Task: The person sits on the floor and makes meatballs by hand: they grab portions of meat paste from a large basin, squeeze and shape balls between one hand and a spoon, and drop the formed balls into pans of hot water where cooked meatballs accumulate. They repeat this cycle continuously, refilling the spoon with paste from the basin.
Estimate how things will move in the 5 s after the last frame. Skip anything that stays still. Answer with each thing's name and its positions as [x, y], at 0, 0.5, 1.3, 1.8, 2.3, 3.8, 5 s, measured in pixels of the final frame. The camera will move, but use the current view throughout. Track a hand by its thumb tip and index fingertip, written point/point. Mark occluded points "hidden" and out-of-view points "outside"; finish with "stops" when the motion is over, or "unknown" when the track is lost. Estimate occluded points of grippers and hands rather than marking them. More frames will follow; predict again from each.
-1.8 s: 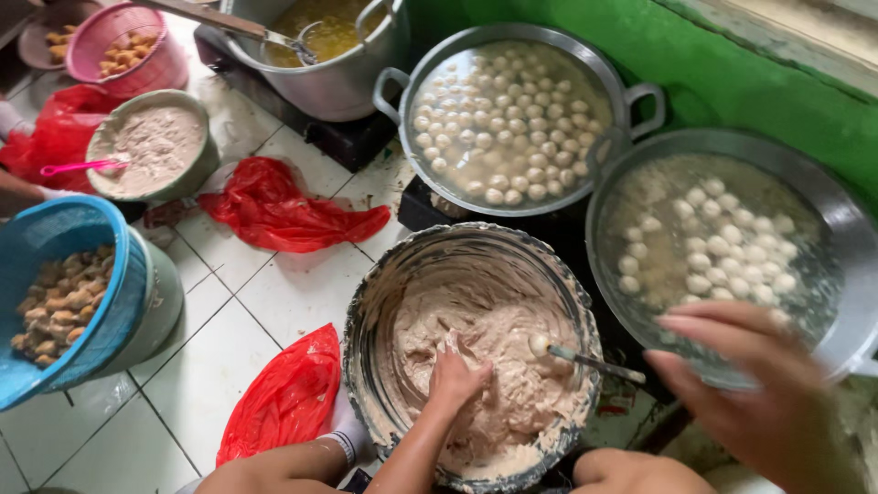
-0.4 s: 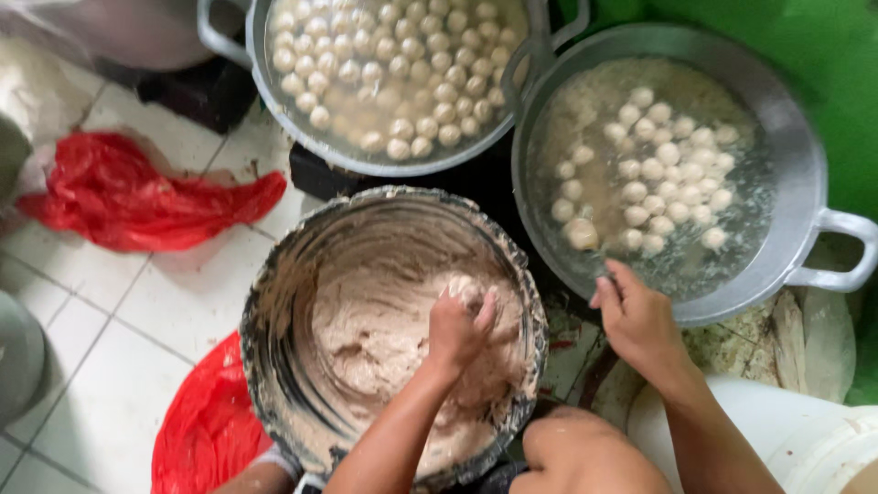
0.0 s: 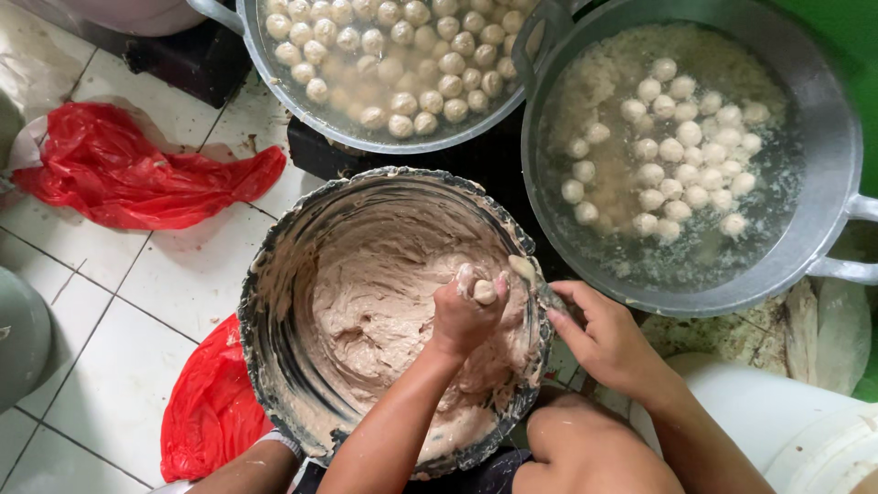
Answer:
small metal scoop spoon with dark handle: [540, 287] [514, 306] [518, 297] [618, 232] [515, 303] [568, 268] [591, 261]
left hand: [505, 278]/[487, 286] [500, 295]/[492, 283] [506, 283]/[500, 282] [509, 280]/[490, 288] [503, 289]/[501, 288] [509, 286]/[488, 292] [512, 288]/[499, 298]
right hand: [552, 316]/[549, 287] [531, 324]/[514, 298] [542, 316]/[526, 287] [617, 255]/[619, 221] [537, 321]/[517, 295] [576, 289]/[574, 268] [593, 283]/[593, 262]

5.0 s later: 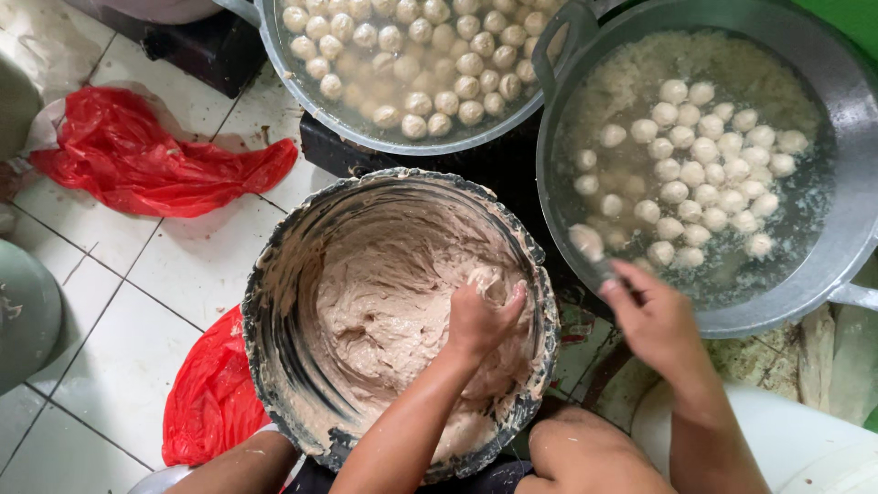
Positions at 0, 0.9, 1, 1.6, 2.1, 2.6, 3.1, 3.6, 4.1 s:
small metal scoop spoon with dark handle: [602, 265] [630, 240] [637, 237] [532, 307] [568, 286] [575, 276] [536, 304] [595, 249] [552, 297]
left hand: [519, 288]/[506, 297] [467, 212]/[457, 242] [490, 230]/[474, 264] [517, 291]/[513, 287] [525, 284]/[514, 290] [520, 286]/[497, 293] [522, 288]/[520, 295] [496, 274]/[463, 274] [529, 286]/[516, 295]
right hand: [603, 288]/[604, 266] [640, 263]/[649, 237] [642, 261]/[652, 238] [552, 327]/[542, 303] [586, 308]/[578, 277] [586, 304]/[579, 267] [557, 328]/[545, 293] [601, 277]/[603, 243] [571, 315]/[564, 293]

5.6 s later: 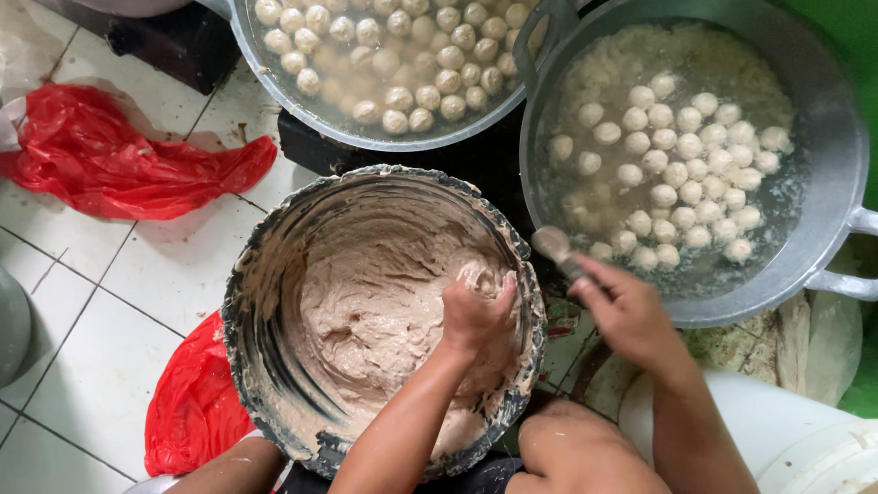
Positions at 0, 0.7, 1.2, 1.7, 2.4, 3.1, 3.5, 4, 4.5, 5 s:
small metal scoop spoon with dark handle: [567, 263] [600, 231] [556, 275] [535, 285] [524, 302] [527, 297] [549, 275] [593, 247] [530, 298] [547, 285]
left hand: [510, 277]/[499, 286] [386, 232]/[370, 236] [516, 270]/[500, 283] [504, 279]/[489, 281] [511, 286]/[505, 285] [512, 281]/[503, 283] [474, 278]/[423, 266] [505, 277]/[491, 287] [517, 282]/[495, 282] [515, 279]/[501, 285]
right hand: [580, 287]/[571, 255] [603, 259]/[608, 221] [573, 298]/[563, 279] [555, 306]/[542, 275] [544, 322]/[526, 294] [547, 318]/[534, 285] [562, 301]/[549, 271] [595, 272]/[596, 257] [549, 315]/[533, 297] [563, 300]/[553, 273]

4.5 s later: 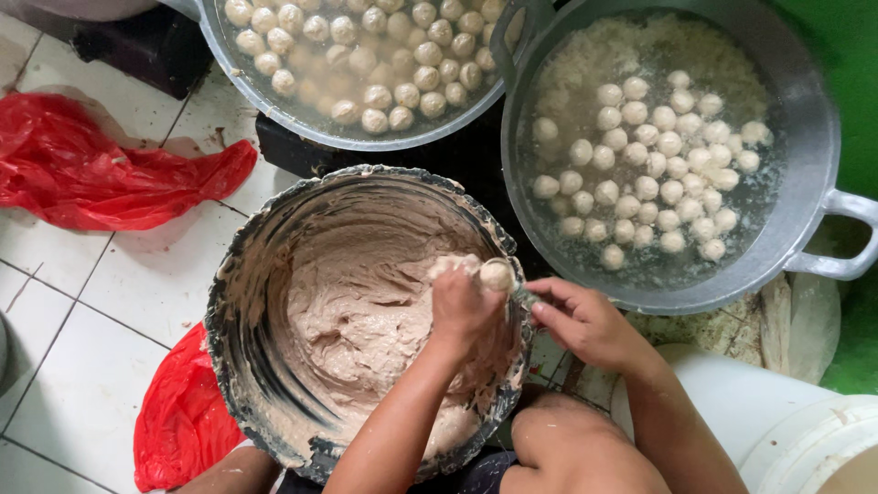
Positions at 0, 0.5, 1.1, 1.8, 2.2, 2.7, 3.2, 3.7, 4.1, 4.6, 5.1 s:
small metal scoop spoon with dark handle: [519, 292] [535, 278] [570, 235] [531, 265] [584, 220] [512, 294] [567, 247] [522, 274] [597, 222] [563, 259] [517, 305]
pale pink meat paste: [384, 318] [383, 318] [383, 320] [385, 320] [385, 318] [386, 318] [392, 314] [397, 312] [403, 321] [390, 318] [382, 324]
left hand: [505, 277]/[484, 278] [503, 274]/[490, 280] [483, 267]/[479, 274] [488, 273]/[458, 258] [490, 266]/[473, 274] [498, 280]/[487, 278] [497, 272]/[487, 279] [474, 266]/[466, 289] [329, 222]/[334, 238] [503, 266]/[486, 268] [503, 284]/[490, 284]
right hand: [538, 308]/[522, 291] [552, 292]/[541, 266] [577, 266]/[576, 232] [542, 287]/[529, 260] [582, 243]/[587, 219] [530, 306]/[515, 291] [574, 268]/[570, 239] [536, 294]/[528, 264] [600, 242]/[608, 210] [572, 280]/[571, 261] [535, 321]/[519, 294]

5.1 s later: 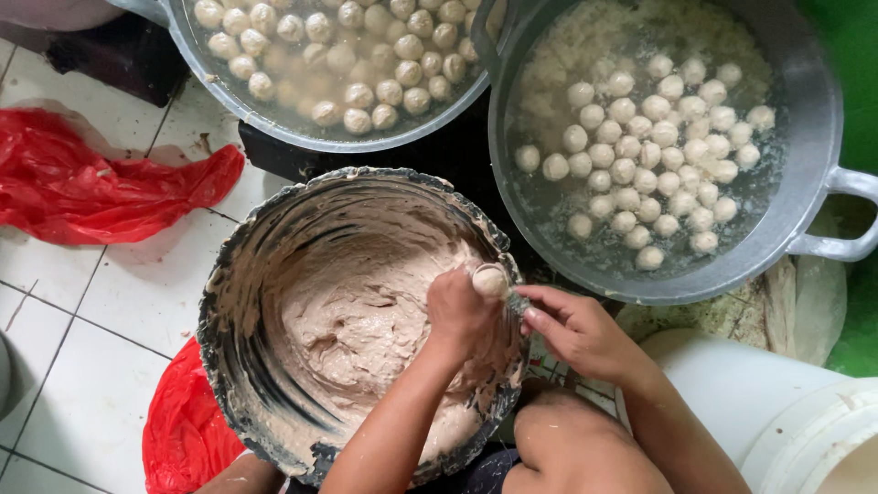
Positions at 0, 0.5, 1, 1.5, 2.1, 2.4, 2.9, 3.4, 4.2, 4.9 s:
small metal scoop spoon with dark handle: [513, 299] [538, 273] [544, 263] [512, 288] [571, 217] [346, 391] [400, 411] [506, 284] [590, 215] [504, 297]
pale pink meat paste: [379, 324] [379, 321] [379, 324] [378, 324] [390, 318] [393, 296] [384, 306] [382, 315] [405, 316] [380, 322]
left hand: [499, 278]/[486, 279] [499, 271]/[478, 274] [493, 273]/[469, 280] [497, 275]/[487, 277] [367, 274]/[309, 285] [381, 273]/[355, 280] [484, 282]/[460, 278] [487, 270]/[474, 274] [374, 197]/[364, 216] [491, 283]/[481, 280]
right hand: [531, 315]/[515, 288] [554, 295]/[544, 265] [555, 292]/[547, 254] [535, 305]/[521, 275] [572, 250]/[578, 207] [427, 442]/[386, 341] [512, 471]/[448, 376] [527, 309]/[511, 276] [590, 236]/[599, 207] [527, 315]/[515, 286]

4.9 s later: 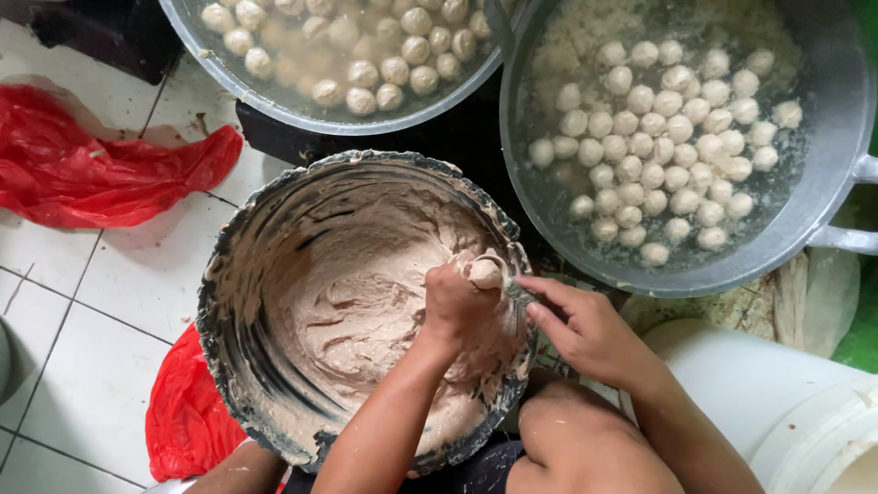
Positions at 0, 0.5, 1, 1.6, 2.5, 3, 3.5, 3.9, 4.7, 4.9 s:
small metal scoop spoon with dark handle: [512, 287] [588, 221] [516, 284] [524, 277] [522, 275] [563, 211] [541, 251] [517, 275] [516, 281] [567, 234]
left hand: [497, 271]/[487, 268] [492, 255]/[476, 264] [499, 260]/[481, 261] [499, 261]/[489, 264] [496, 262]/[487, 265] [479, 255]/[450, 237] [499, 253]/[488, 263] [501, 257]/[482, 260] [498, 273]/[481, 260] [473, 227]/[420, 216]
right hand: [535, 305]/[522, 275] [590, 253]/[592, 218] [538, 303]/[521, 271] [548, 296]/[534, 265] [547, 294]/[533, 263] [566, 238]/[565, 205] [559, 265]/[553, 253] [538, 287]/[523, 272] [533, 300]/[518, 270] [570, 262]/[565, 225]

